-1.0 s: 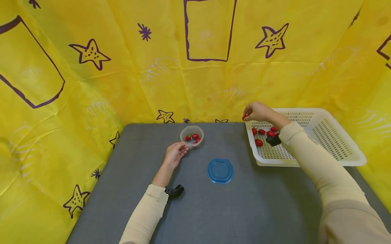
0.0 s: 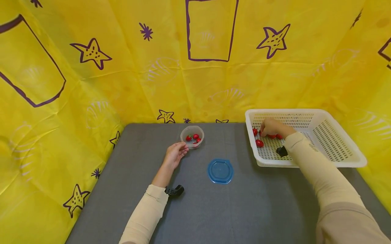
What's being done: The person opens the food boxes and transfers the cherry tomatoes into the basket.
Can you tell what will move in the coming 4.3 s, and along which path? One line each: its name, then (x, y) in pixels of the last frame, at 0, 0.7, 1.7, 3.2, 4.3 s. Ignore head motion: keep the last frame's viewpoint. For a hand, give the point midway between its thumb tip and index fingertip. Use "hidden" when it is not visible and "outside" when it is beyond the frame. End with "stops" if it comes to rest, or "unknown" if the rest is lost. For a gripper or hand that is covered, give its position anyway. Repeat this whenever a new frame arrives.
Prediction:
right hand: (262, 136) (262, 139) (254, 118) (198, 126) (189, 138)

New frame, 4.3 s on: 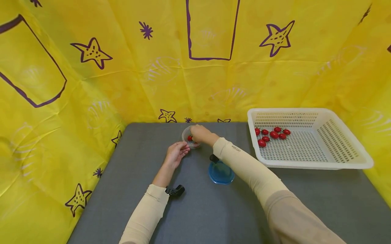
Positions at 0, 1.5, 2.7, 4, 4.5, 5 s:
red cherry tomato: hidden hidden (206, 128) (255, 118) (268, 126) (273, 138)
right hand: (191, 138) (191, 138) (205, 132) (253, 119) (268, 127) (273, 138)

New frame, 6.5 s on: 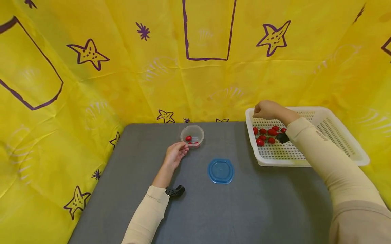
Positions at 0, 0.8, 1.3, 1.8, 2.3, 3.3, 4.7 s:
red cherry tomato: (196, 144) (196, 144) (196, 144) (196, 144) hidden hidden (191, 136)
right hand: (254, 116) (224, 117) (206, 122) (195, 132) (192, 140) stops

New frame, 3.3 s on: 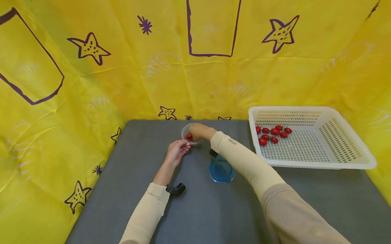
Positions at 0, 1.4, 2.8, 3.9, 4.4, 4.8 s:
red cherry tomato: hidden (193, 134) (220, 118) (257, 109) (267, 115) (275, 122)
right hand: (191, 138) (192, 138) (218, 124) (255, 111) (265, 117) (273, 123)

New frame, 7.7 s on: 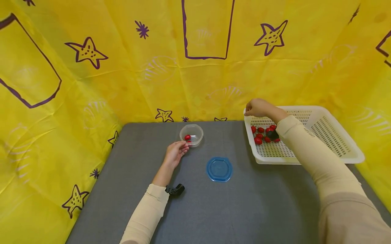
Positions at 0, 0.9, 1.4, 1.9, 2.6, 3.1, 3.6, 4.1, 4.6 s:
right hand: (245, 114) (218, 119) (207, 123) (197, 127) (187, 132) (185, 137) stops

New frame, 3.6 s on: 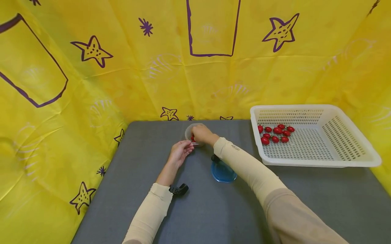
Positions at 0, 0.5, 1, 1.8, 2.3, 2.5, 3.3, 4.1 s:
red cherry tomato: (192, 138) (193, 136) (193, 133) (195, 127) (201, 123) (206, 120) (230, 109) (259, 97)
right hand: (192, 138) (190, 138) (192, 136) (192, 130) (198, 125) (202, 123) (227, 110) (257, 97)

